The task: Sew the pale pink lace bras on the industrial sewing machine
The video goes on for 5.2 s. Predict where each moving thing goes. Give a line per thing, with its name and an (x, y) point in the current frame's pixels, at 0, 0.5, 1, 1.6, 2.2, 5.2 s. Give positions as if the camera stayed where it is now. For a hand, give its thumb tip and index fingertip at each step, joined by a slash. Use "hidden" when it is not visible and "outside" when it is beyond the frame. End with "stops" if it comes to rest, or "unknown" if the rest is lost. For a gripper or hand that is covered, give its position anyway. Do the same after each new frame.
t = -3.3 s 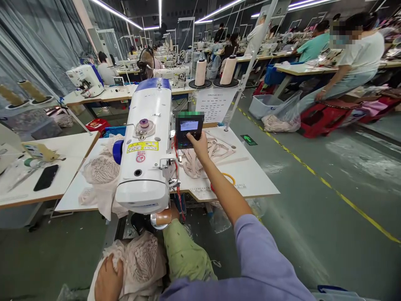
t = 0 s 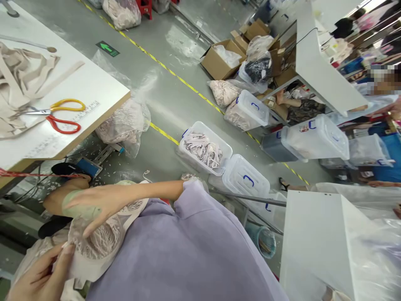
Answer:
pale pink lace bra: (100, 241) (70, 271) outside outside (31, 250) outside
right hand: (86, 234)/(70, 213) (22, 280)/(39, 267) outside/(8, 235) outside (75, 220)/(82, 216) outside/(9, 204)

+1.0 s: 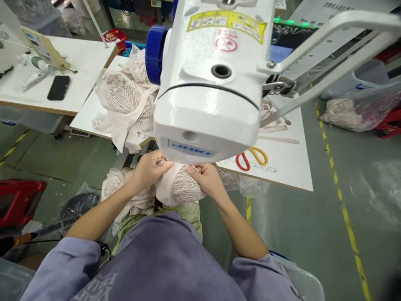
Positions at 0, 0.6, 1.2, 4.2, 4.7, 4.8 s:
pale pink lace bra: (179, 184) (180, 183) (181, 185) (178, 175) (185, 178) (186, 179)
left hand: (171, 163)/(165, 168) (170, 160)/(167, 164) (166, 159)/(163, 163) (165, 150)/(155, 153) (165, 155)/(164, 154) (159, 154)/(159, 148)
right hand: (185, 167)/(190, 172) (184, 166)/(187, 166) (196, 197)/(192, 194) (195, 163)/(194, 155) (208, 174)/(201, 175) (210, 173)/(202, 177)

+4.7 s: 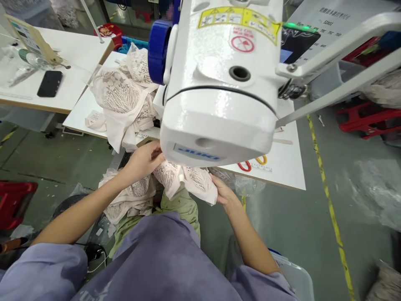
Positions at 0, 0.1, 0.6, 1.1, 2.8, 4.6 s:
pale pink lace bra: (184, 179) (186, 180) (179, 229) (175, 181) (183, 183) (188, 187)
left hand: (165, 155)/(163, 155) (159, 155)/(158, 148) (186, 231)/(186, 208) (169, 161)/(167, 163) (171, 179)/(174, 168) (183, 207)/(173, 210)
right hand: (208, 174)/(200, 175) (209, 174)/(201, 178) (174, 219)/(170, 226) (184, 171)/(188, 176) (201, 178)/(205, 186) (194, 230)/(199, 218)

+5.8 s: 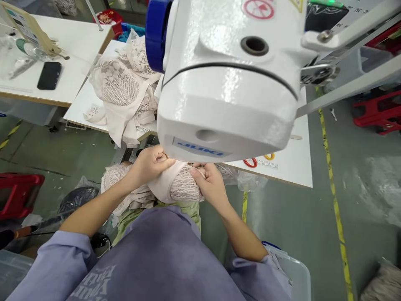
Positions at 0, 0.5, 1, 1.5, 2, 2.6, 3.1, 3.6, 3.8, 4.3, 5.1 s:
pale pink lace bra: (179, 182) (179, 180) (175, 178) (180, 182) (187, 211) (180, 193) (179, 175) (180, 175) (180, 174) (185, 176) (183, 223)
left hand: (172, 161)/(165, 163) (164, 156)/(161, 160) (165, 154)/(164, 156) (167, 153)/(166, 157) (198, 251)/(201, 222) (180, 181)/(160, 184) unknown
right hand: (192, 169)/(192, 168) (190, 160)/(190, 157) (187, 179)/(177, 164) (200, 188)/(192, 191) (189, 235)/(191, 243) (189, 181)/(190, 186) (187, 164)/(186, 161) (187, 163)/(191, 163) (188, 163)/(190, 156) (213, 167)/(199, 164) (178, 206)/(178, 217)

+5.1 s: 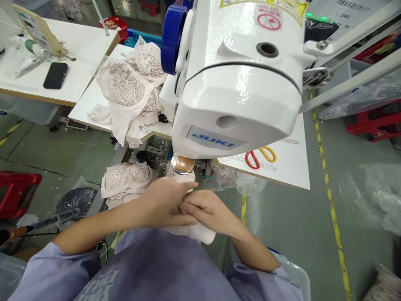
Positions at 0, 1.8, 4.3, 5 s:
pale pink lace bra: (188, 219) (183, 175) (191, 180) hidden
pale pink lace bra: hidden hidden (136, 206) (180, 210)
right hand: (183, 203)/(182, 214) (200, 172)/(199, 178) (134, 223)/(128, 221) (189, 201)/(189, 201)

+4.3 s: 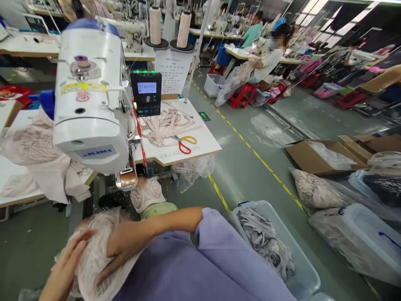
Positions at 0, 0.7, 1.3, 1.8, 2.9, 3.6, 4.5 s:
pale pink lace bra: (103, 255) (141, 222) (132, 195) (134, 195) (141, 202) (133, 195) (131, 191)
left hand: (86, 246)/(90, 247) (146, 205)/(134, 219) (116, 182)/(113, 189) (117, 182)/(116, 186) (167, 227)/(164, 207) (121, 185)/(114, 192) (110, 178)/(105, 178)
right hand: (106, 273)/(99, 276) (143, 209)/(149, 210) (133, 179)/(141, 183) (134, 178)/(138, 180) unknown

